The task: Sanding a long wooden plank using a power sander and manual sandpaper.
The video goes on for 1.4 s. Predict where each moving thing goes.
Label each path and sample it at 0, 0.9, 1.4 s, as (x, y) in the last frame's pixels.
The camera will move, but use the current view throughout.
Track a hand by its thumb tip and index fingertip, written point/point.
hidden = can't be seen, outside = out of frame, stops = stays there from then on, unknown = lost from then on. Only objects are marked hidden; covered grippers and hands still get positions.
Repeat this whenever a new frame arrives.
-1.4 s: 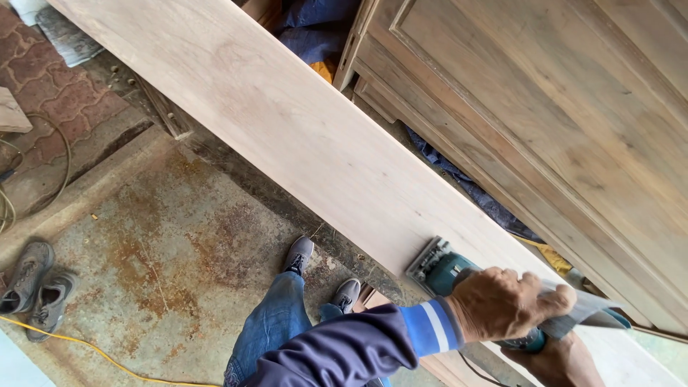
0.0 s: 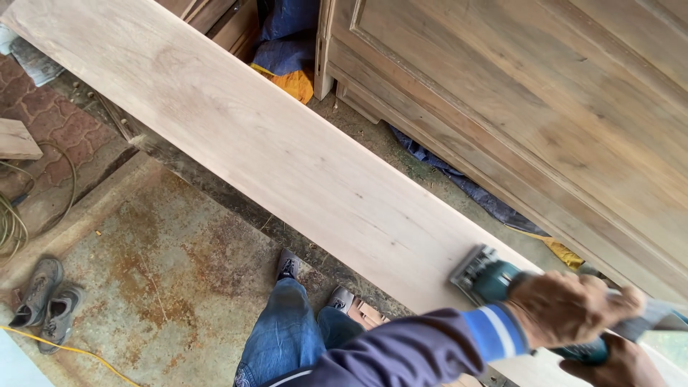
teal power sander: (527, 301) (413, 202) (301, 116)
folded gray sandpaper sheet: (652, 316) (476, 155) (332, 48)
left hand: (626, 314)/(616, 292) (444, 157)/(451, 134) (305, 56)/(303, 21)
right hand: (566, 369)/(576, 345) (436, 235)/(451, 205) (329, 155)/(342, 127)

